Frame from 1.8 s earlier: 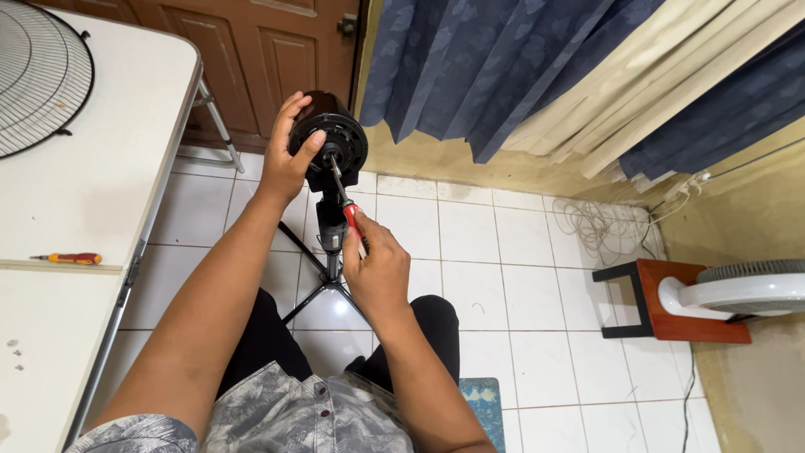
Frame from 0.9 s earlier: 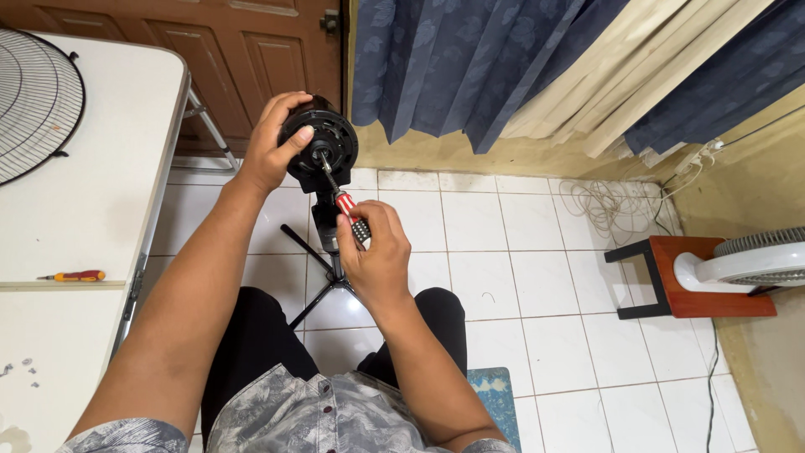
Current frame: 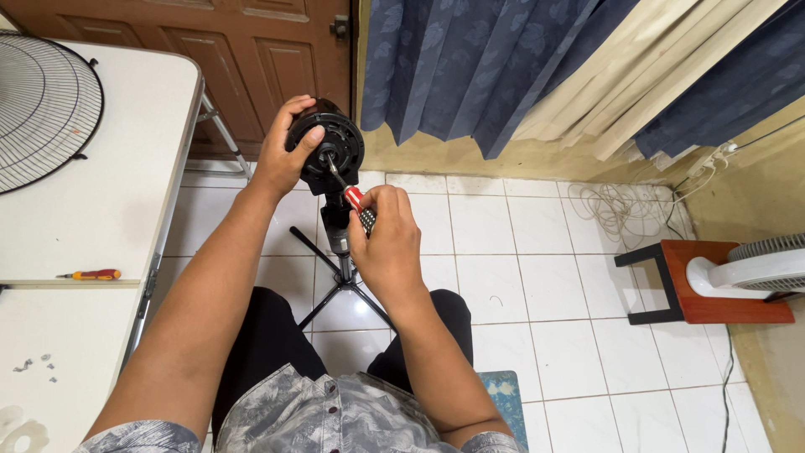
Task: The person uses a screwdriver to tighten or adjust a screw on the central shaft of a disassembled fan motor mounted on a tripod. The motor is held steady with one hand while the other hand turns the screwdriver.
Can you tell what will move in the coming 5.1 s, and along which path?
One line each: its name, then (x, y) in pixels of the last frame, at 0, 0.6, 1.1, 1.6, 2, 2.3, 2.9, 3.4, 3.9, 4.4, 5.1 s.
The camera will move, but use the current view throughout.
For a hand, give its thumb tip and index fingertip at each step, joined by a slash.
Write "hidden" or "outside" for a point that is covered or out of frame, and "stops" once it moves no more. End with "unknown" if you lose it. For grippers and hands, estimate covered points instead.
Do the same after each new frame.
right hand: (354, 214)/(366, 203) (350, 205)/(361, 199) (354, 206)/(360, 199) (353, 208)/(359, 201) (350, 218)/(357, 210) (351, 217)/(358, 208) (350, 217)/(357, 208) (348, 219)/(355, 210) stops

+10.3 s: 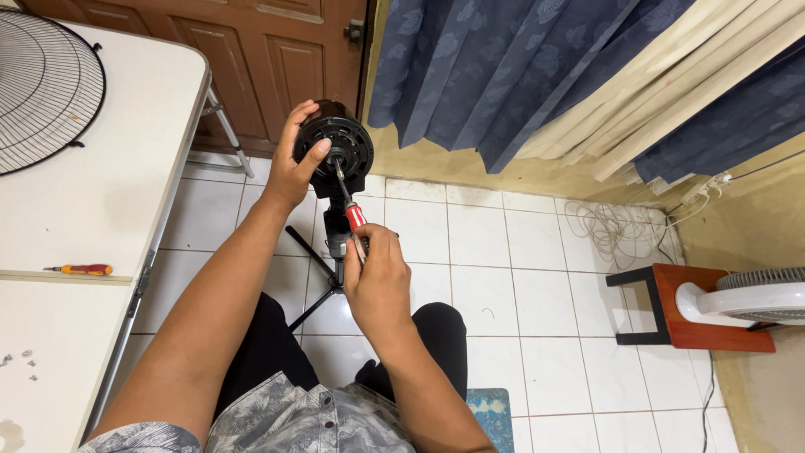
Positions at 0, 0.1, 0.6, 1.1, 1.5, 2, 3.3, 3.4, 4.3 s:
red, white and black flag-pattern screwdriver: (355, 218) (356, 216) (356, 215) (369, 189) (367, 187) (369, 205) (371, 224) (371, 225) (375, 231)
left hand: (327, 143)/(317, 108) (326, 144)/(318, 108) (333, 148)/(324, 109) (341, 139)/(338, 102) (344, 136)/(338, 101) (343, 140)/(334, 100) (335, 187)/(358, 197) (338, 191)/(357, 196) (348, 201)/(362, 192)
right hand: (350, 242)/(362, 228) (351, 243)/(358, 229) (342, 233)/(359, 222) (368, 193)/(392, 175) (365, 200)/(378, 183) (374, 231)/(373, 210) (375, 250)/(367, 237) (378, 252)/(366, 243) (373, 242)/(387, 228)

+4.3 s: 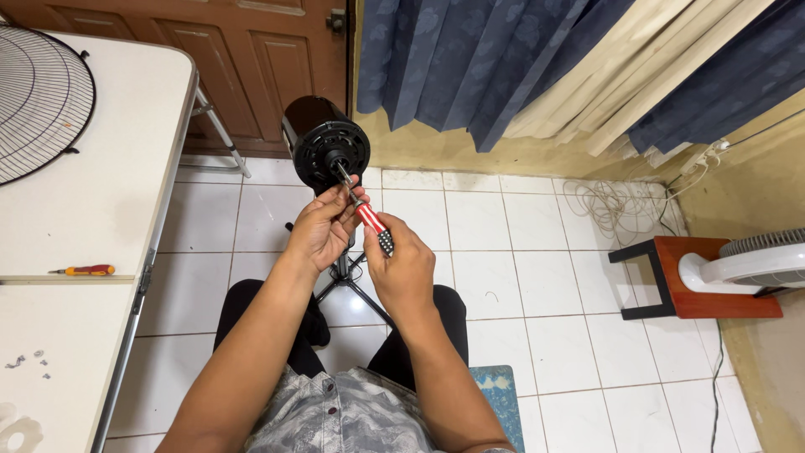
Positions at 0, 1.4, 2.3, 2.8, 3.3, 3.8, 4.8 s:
red, white and black flag-pattern screwdriver: (369, 216) (360, 210) (370, 224) (375, 238) (314, 248) (200, 296) (184, 307)
left hand: (341, 192)/(355, 182) (334, 182)/(346, 177) (324, 180)/(347, 180) (318, 188)/(335, 188) (215, 222)/(250, 204) (139, 315)/(148, 306) (50, 361)/(71, 364)
right hand: (367, 227)/(379, 212) (364, 238)/(366, 215) (372, 242)/(383, 230) (381, 255)/(390, 246) (325, 259)/(331, 248) (217, 294)/(209, 287) (196, 307)/(193, 298)

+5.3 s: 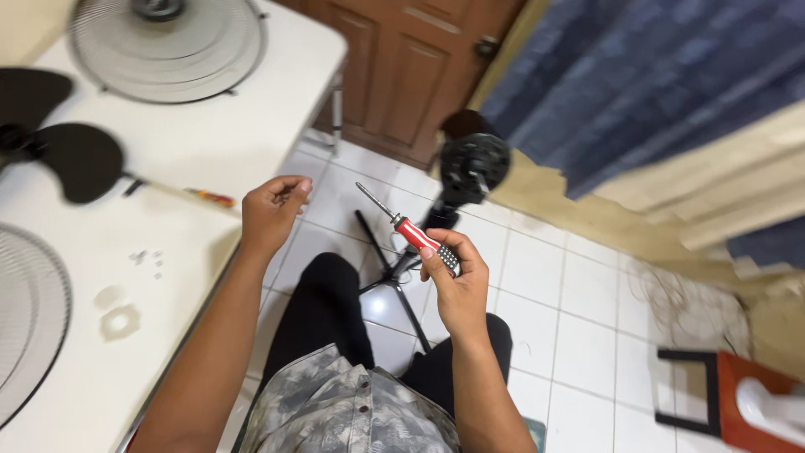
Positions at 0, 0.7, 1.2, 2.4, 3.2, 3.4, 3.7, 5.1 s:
red, white and black flag-pattern screwdriver: (414, 234) (512, 262) (494, 247) (470, 208) (467, 208) (476, 208) stops
black fan motor on stand: (473, 156) (472, 163) (472, 167) (463, 161) stops
left hand: (307, 184)/(308, 182) (461, 155)/(478, 131) (461, 135)/(474, 134) (446, 134)/(460, 127) (441, 127)/(459, 125) (453, 136)/(462, 129) (455, 140)/(463, 131) (450, 134)/(459, 125)
right hand: (423, 249)/(427, 236) (521, 278)/(525, 269) (492, 263)/(501, 254) (466, 215)/(477, 219) (471, 218)/(484, 221) (481, 215)/(494, 216) (474, 221)/(491, 224) (474, 222)/(500, 218)

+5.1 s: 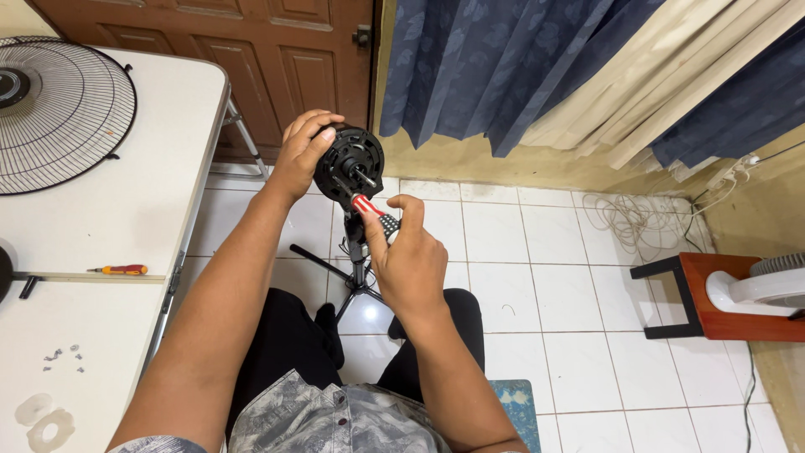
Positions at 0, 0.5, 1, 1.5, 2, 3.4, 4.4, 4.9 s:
right hand: (368, 218)/(395, 206) (362, 226)/(394, 208) (359, 228)/(383, 205) (362, 219)/(384, 204) (363, 234)/(376, 216) (373, 218)/(402, 203) (361, 226)/(377, 203) (360, 229)/(370, 211)

